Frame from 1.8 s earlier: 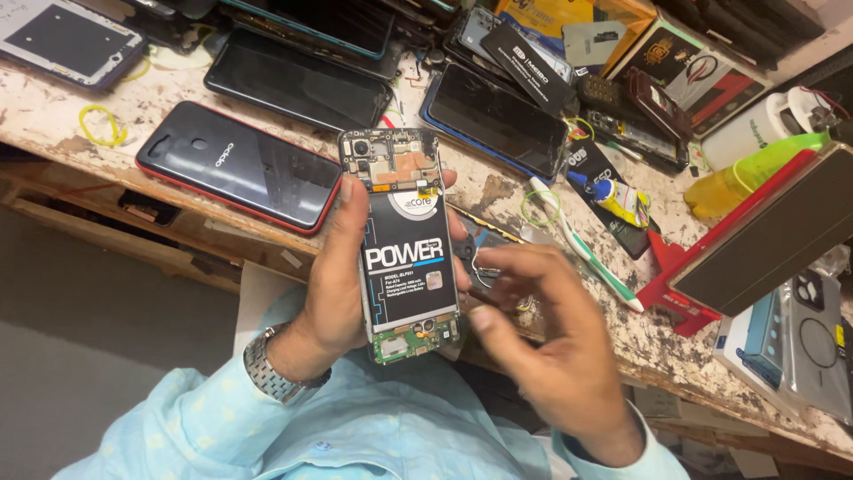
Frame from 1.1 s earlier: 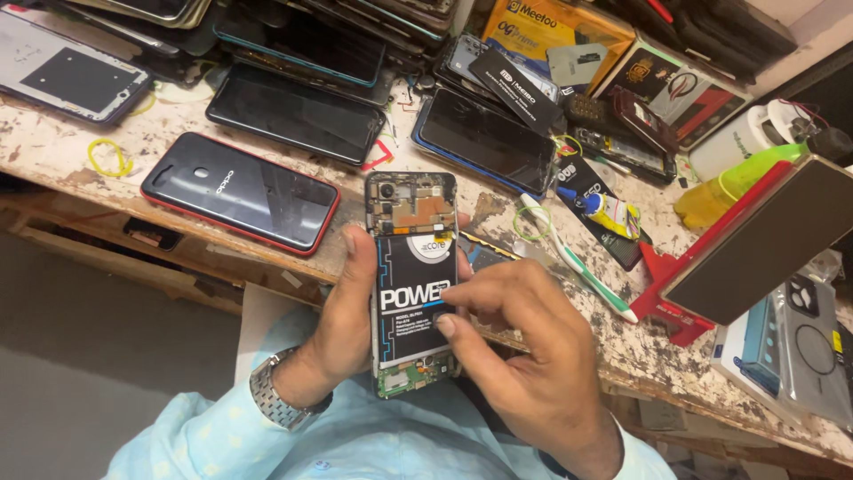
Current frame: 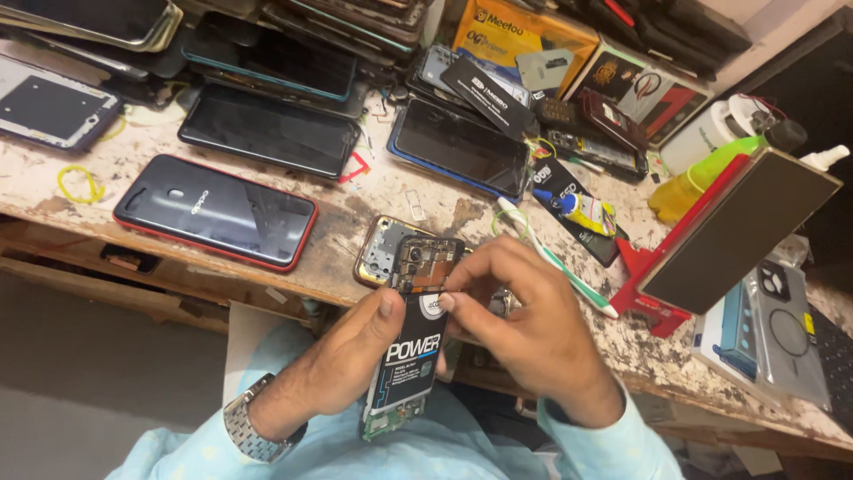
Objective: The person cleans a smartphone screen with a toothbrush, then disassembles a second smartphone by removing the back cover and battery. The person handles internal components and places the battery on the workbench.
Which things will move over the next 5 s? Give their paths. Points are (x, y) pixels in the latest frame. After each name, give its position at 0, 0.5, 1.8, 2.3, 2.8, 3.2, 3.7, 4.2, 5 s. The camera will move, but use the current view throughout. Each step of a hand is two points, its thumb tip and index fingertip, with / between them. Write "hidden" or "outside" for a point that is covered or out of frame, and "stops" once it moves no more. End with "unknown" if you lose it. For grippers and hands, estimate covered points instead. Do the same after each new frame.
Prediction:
opened smartphone with exposed circuit boards: (411, 336) (401, 299) (405, 281) (350, 280) (372, 290) (417, 316) (423, 329) (422, 324) (401, 242)
black POWER phone battery: (411, 349) (408, 314) (480, 243) (477, 233) (485, 224) (502, 266) (499, 275) (498, 273) (551, 272)
left hand: (385, 296)/(439, 320) (351, 265)/(429, 243) (374, 234)/(434, 218) (307, 228)/(383, 214) (372, 249)/(412, 230) (424, 292)/(464, 258) (433, 314)/(468, 272) (424, 296)/(469, 268) (398, 220)/(423, 191)
right hand: (455, 304)/(460, 290) (452, 324)/(463, 290) (514, 265)/(516, 240) (473, 270)/(491, 235) (486, 266)/(527, 229) (500, 282)/(525, 229) (508, 281)/(510, 259) (506, 282)/(506, 254) (590, 279)/(573, 253)

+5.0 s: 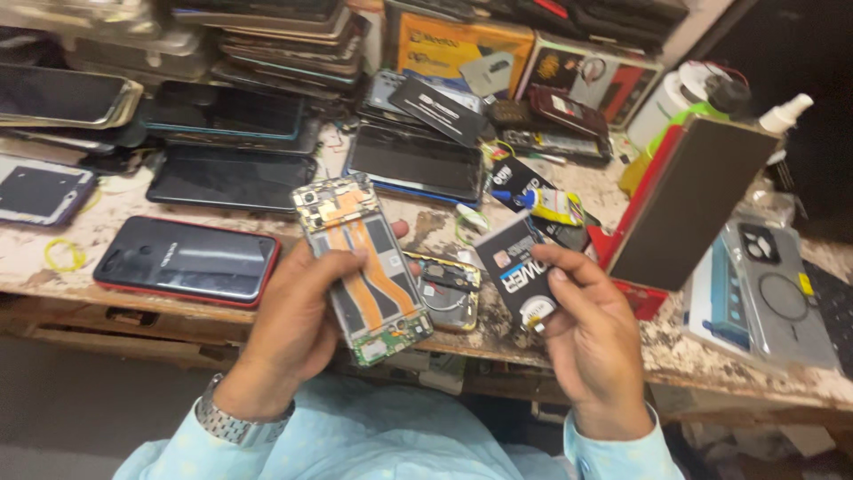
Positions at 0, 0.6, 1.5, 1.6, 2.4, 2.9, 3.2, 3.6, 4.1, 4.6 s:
opened smartphone with exposed circuit boards: (363, 269) (367, 280) (366, 294) (368, 299) (381, 315) (385, 326) (388, 311) (370, 317) (374, 324) (381, 327)
black POWER phone battery: (520, 273) (541, 298) (540, 305) (538, 307) (539, 307) (536, 309) (529, 308) stops
left hand: (353, 250)/(378, 217) (361, 263)/(372, 214) (342, 255)/(373, 235) (346, 261)/(373, 235) (360, 282)/(379, 245) (360, 284)/(387, 250) (368, 278)/(384, 245) (309, 254)/(402, 246) (307, 262)/(401, 251) (314, 272)/(400, 249)
right hand: (559, 273)/(539, 251) (549, 311)/(549, 274) (547, 311)/(549, 280) (545, 312)/(549, 280) (542, 321)/(546, 286) (540, 325)/(544, 289) (535, 325)/(537, 291) stops

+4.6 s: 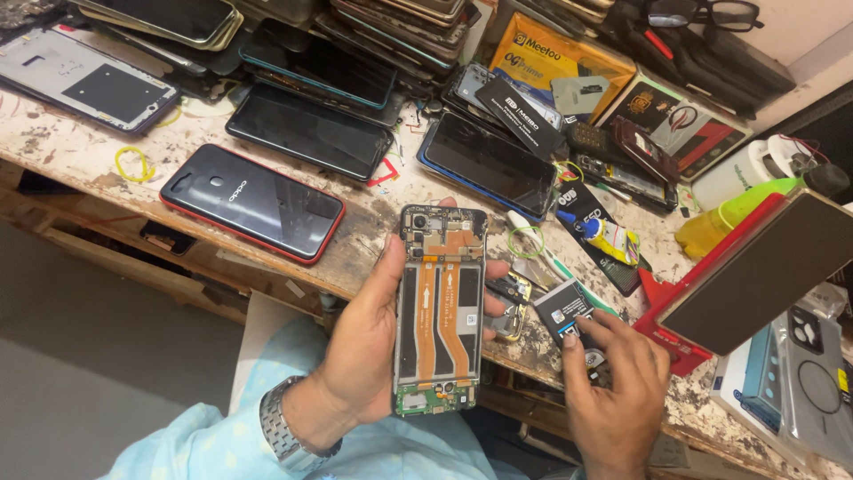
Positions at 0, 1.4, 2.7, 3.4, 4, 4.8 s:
opened smartphone with exposed circuit boards: (440, 311) (465, 351) (485, 365) (491, 370) (480, 364) (472, 357)
left hand: (387, 238)/(476, 238) (444, 290)/(509, 295) (479, 349)/(524, 283) (462, 323)/(519, 292) (453, 307)/(505, 289) (444, 285)/(510, 298)
right hand: (571, 340)/(584, 320) (486, 325)/(498, 314) (501, 350)/(556, 350) (498, 346)/(561, 312) (501, 326)/(548, 281) (511, 331)/(511, 300)

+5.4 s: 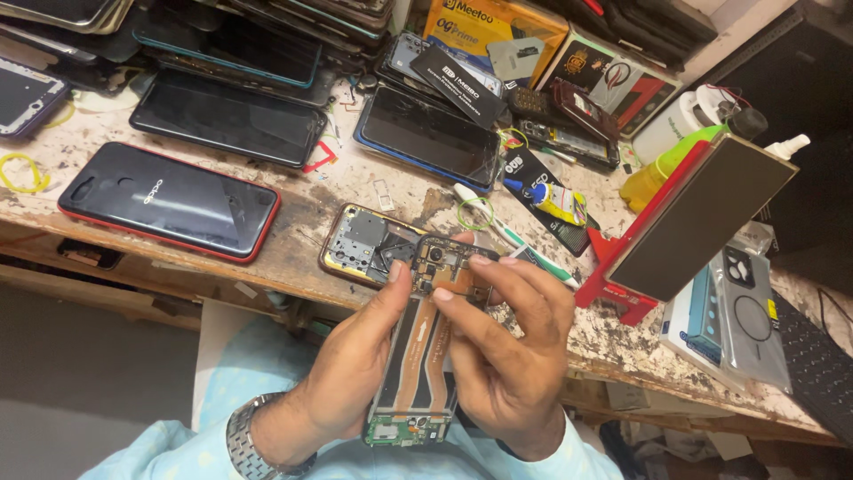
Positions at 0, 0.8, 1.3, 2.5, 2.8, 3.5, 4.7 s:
opened smartphone with exposed circuit boards: (426, 340) (421, 341) (407, 331) (276, 244) (274, 244) (266, 245) (240, 252)
small black plastic internal cover: (397, 248) (397, 248) (397, 248) (397, 248) (397, 248) (397, 248) (429, 247)
left hand: (392, 271)/(465, 278) (396, 271)/(452, 247) (373, 257)/(453, 272) (274, 224)/(293, 172) (268, 227)/(288, 173) (256, 228)/(278, 175) (228, 235)/(252, 177)
right hand: (459, 325)/(440, 294) (451, 320)/(431, 289) (512, 318)/(502, 293) (455, 259)/(449, 240) (495, 249)/(489, 229) (416, 276)/(418, 249) (434, 249)/(434, 231)

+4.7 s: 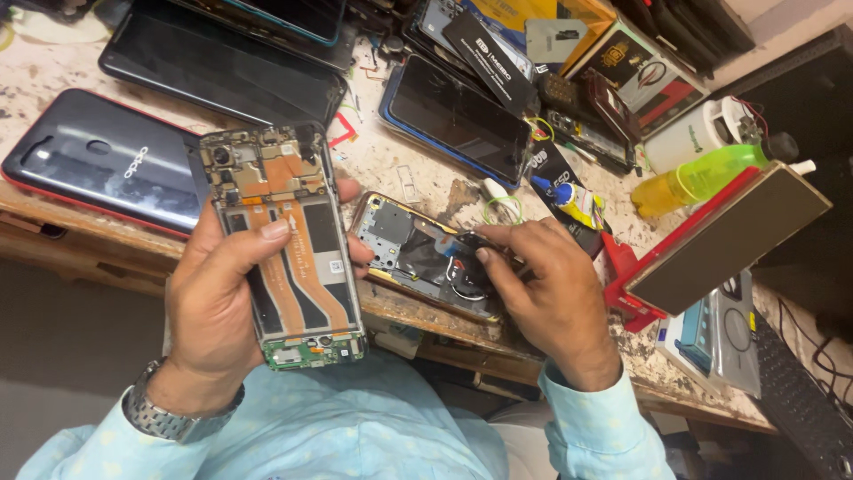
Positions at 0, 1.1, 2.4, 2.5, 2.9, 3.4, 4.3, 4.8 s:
opened smartphone with exposed circuit boards: (284, 247) (261, 312) (358, 325) (359, 324) (361, 326) (362, 319) (362, 309) (361, 308)
small black plastic internal cover: (473, 248) hidden (472, 268) stops
left hand: (273, 227)/(300, 157) (250, 283)/(263, 222) (344, 271)/(363, 247) (346, 272)/(365, 248) (349, 272)/(369, 250) (345, 258)/(364, 234) (337, 247)/(352, 228) (334, 244)/(350, 228)
right hand: (484, 253)/(485, 233) (416, 270)/(428, 266) (488, 339)/(478, 333) (490, 340)/(480, 333) (514, 330)/(508, 320) (526, 324)/(521, 308) (511, 332)/(504, 311) (509, 334)/(505, 311)

